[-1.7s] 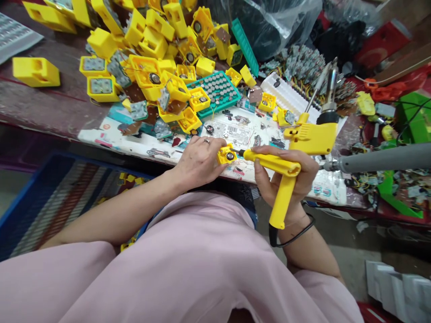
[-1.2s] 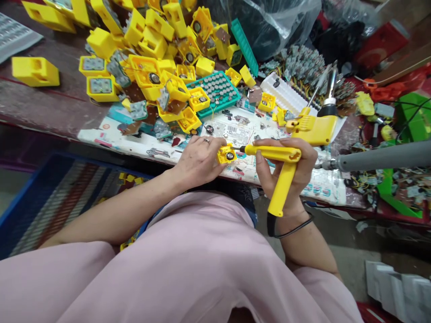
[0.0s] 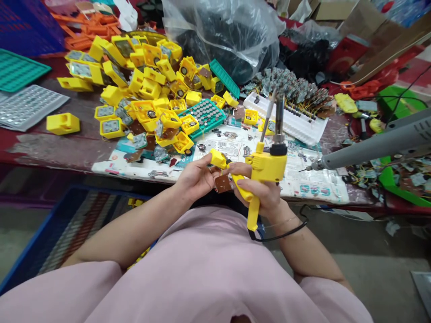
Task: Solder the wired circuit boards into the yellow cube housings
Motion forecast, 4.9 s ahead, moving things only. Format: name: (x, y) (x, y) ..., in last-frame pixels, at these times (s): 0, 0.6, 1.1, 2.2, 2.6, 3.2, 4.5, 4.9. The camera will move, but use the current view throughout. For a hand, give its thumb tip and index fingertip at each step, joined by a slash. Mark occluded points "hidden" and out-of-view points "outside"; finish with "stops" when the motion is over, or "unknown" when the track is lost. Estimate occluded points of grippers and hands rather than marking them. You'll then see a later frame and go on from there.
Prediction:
yellow soldering gun: (268, 167) (271, 169) (258, 163) (278, 158) (268, 155) (257, 154) (236, 149) (252, 149)
yellow-handled screwdriver: (241, 186) (252, 177) (245, 176) (236, 168) stops
yellow cube housing with wired circuit board: (218, 160) (145, 111) (152, 114) stops
yellow cube housing with wired circuit board: (251, 118) (251, 118) (251, 118) (221, 141) (213, 159) (213, 166) stops
left hand: (213, 157)/(225, 153) (166, 124)/(158, 97) (229, 125)/(233, 117) (213, 132)/(231, 141) (217, 169)/(216, 150) (211, 168)/(213, 166) (206, 162)/(204, 167) (204, 160)/(204, 161)
right hand: (236, 189)/(240, 184) (249, 182)/(245, 178) (247, 181)/(240, 168) (254, 174)/(259, 163) (252, 175)/(249, 165) (233, 179)/(235, 169) (217, 174)/(217, 160) (235, 172)/(235, 156)

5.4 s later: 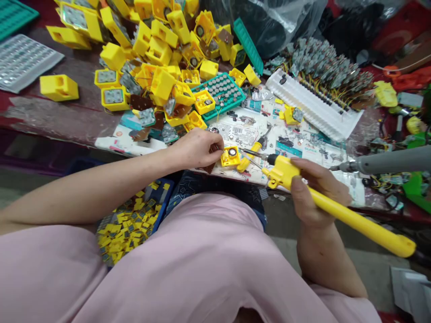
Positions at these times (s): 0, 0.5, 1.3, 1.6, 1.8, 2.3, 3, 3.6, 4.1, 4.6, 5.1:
yellow soldering gun: (285, 172) (260, 168) (274, 162) (307, 137) (275, 139) (353, 133) (306, 134) (314, 145) (313, 143) (379, 133) (349, 147)
yellow-handled screwdriver: (250, 156) (250, 156) (250, 156) (250, 156) (250, 156) (302, 153) (279, 156) (274, 164) (269, 163) (337, 156) (312, 169)
yellow cube housing with wired circuit board: (230, 157) (230, 157) (231, 158) (231, 157) (229, 154) (226, 155) (230, 157) (232, 157) (233, 157) (235, 146) (233, 146)
left hand: (219, 150)/(220, 151) (219, 151)/(220, 153) (216, 155)/(216, 155) (235, 167)/(226, 141) (231, 163)/(230, 134) (224, 163)/(226, 135) (227, 162)/(230, 145) (233, 161)/(231, 143) (234, 161)/(235, 142) (231, 145)/(235, 136) (225, 140)/(241, 143)
right hand: (291, 177)/(295, 159) (259, 181)/(271, 180) (275, 176)/(288, 171) (279, 161)/(279, 146) (263, 158)/(254, 153) (276, 150)/(283, 139) (261, 157)/(293, 150) (252, 162)/(282, 157) (248, 161)/(277, 155) (300, 154)/(352, 144) (275, 167)/(324, 164)

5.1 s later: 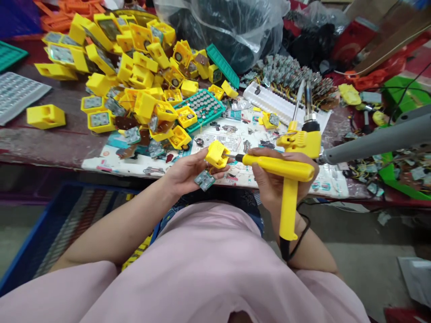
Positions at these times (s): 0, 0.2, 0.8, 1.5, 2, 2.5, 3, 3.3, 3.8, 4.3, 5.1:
yellow soldering gun: (302, 144) (300, 146) (274, 153) (302, 138) (273, 148) (305, 138) (314, 140) (306, 150) (281, 162) (276, 151) (255, 167)
yellow-handled screwdriver: (275, 166) (270, 169) (249, 168) (276, 157) (252, 163) (277, 158) (289, 156) (277, 167) (254, 179) (251, 165) (238, 181)
yellow cube housing with wired circuit board: (218, 154) (218, 156) (222, 156) (221, 155) (224, 156) (222, 156) (221, 154) (221, 154) (219, 155) (222, 151) (119, 85)
left hand: (208, 149)/(224, 150) (211, 154)/(221, 146) (216, 152)/(225, 147) (220, 154)/(222, 142) (219, 152)/(224, 146) (218, 153)/(222, 140) (218, 150)/(221, 138) (221, 151)/(218, 139) (214, 151)/(222, 145) (216, 150)/(228, 144) (132, 91)/(128, 60)
right hand: (250, 169)/(284, 161) (244, 173)/(275, 163) (236, 168)/(248, 161) (253, 159)/(283, 150) (238, 166)/(251, 159) (254, 162)/(282, 152) (263, 158)/(297, 154) (249, 169)/(281, 164) (238, 179)/(252, 176) (236, 168)/(248, 162) (237, 180)/(231, 174)

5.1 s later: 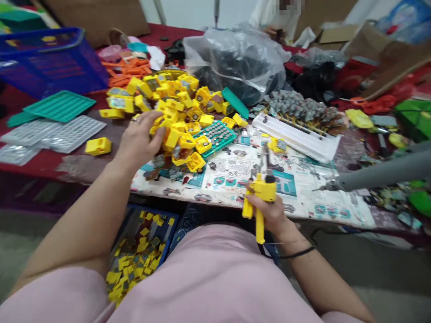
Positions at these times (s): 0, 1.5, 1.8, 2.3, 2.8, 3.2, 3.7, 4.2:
yellow soldering gun: (265, 191) (270, 174) (276, 171) (273, 176) (249, 171) (256, 164) (247, 166) (280, 200)
yellow-handled screwdriver: (249, 205) (261, 193) (260, 193) (252, 180) stops
yellow cube housing with wired circuit board: (277, 144) (230, 171) (223, 175) (225, 182) (226, 191) (229, 182) (227, 187) (232, 187)
left hand: (165, 129)/(165, 109) (223, 163)/(234, 165) (215, 168)/(229, 171) (219, 171)/(229, 176) (225, 194)/(227, 191) (216, 177)/(219, 171) (212, 174)/(221, 172) (229, 183)/(227, 180)
right hand: (248, 203)/(242, 197) (267, 190)/(254, 184) (266, 194)/(257, 182) (251, 193)/(253, 184) (224, 207)/(231, 182) (232, 191)/(236, 175) (230, 199)/(232, 179) (285, 211)/(292, 185)

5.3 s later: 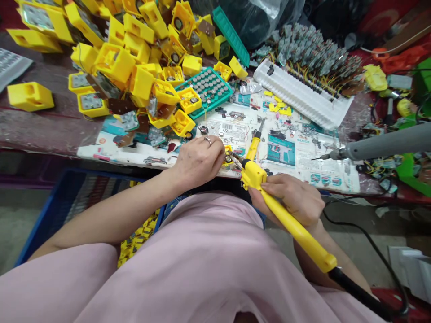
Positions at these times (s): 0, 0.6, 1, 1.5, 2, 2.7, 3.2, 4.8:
yellow soldering gun: (254, 176) (254, 178) (290, 163) (257, 175) (251, 172) (263, 173) (250, 175) (349, 125)
yellow-handled screwdriver: (254, 146) (254, 146) (254, 146) (254, 146) (254, 146) (254, 146) (254, 146) (294, 144)
left hand: (223, 152)/(221, 153) (222, 155)/(218, 153) (221, 152)/(219, 154) (217, 151)/(214, 150) (217, 152)/(215, 151) (218, 153)/(216, 150) (219, 152)/(217, 151) (222, 161)/(217, 142)
right hand: (249, 188)/(261, 195) (251, 188)/(261, 195) (272, 198)/(314, 164) (258, 182)/(266, 170) (253, 180)/(257, 169) (260, 185)/(272, 183) (246, 185)/(258, 194) (274, 144)/(294, 128)

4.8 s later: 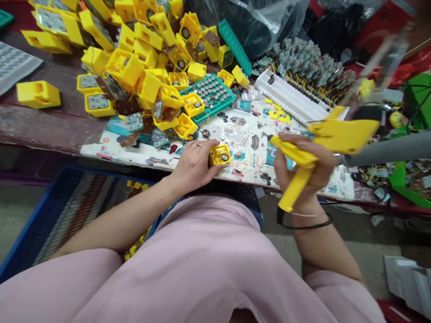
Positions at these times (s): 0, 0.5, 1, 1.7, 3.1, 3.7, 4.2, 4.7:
yellow soldering gun: (342, 135) (298, 131) (298, 108) (364, 135) (323, 142) (274, 149) (288, 152) (289, 155)
yellow-handled screwdriver: (292, 151) (266, 156) (260, 148) (306, 157) (285, 159) (258, 158) (263, 158) (264, 157)
yellow cube housing with wired circuit board: (220, 155) (224, 156) (227, 156) (220, 145) (219, 148) (182, 146) stops
yellow cube housing: (240, 77) (240, 77) (240, 77) (240, 77) (240, 77) (240, 77) (243, 79) (247, 59)
left hand: (223, 164)/(218, 146) (226, 163)/(220, 153) (227, 162)/(224, 149) (209, 137)/(229, 141) (219, 138)/(223, 142) (187, 159)/(191, 142) (238, 75)/(233, 79) (252, 47)/(250, 45)
right hand: (273, 150)/(291, 136) (252, 161)/(274, 153) (248, 158)/(260, 143) (284, 158)/(327, 156) (268, 157)/(286, 150) (270, 162)/(263, 157) (269, 164)/(266, 154) (268, 164)/(270, 156)

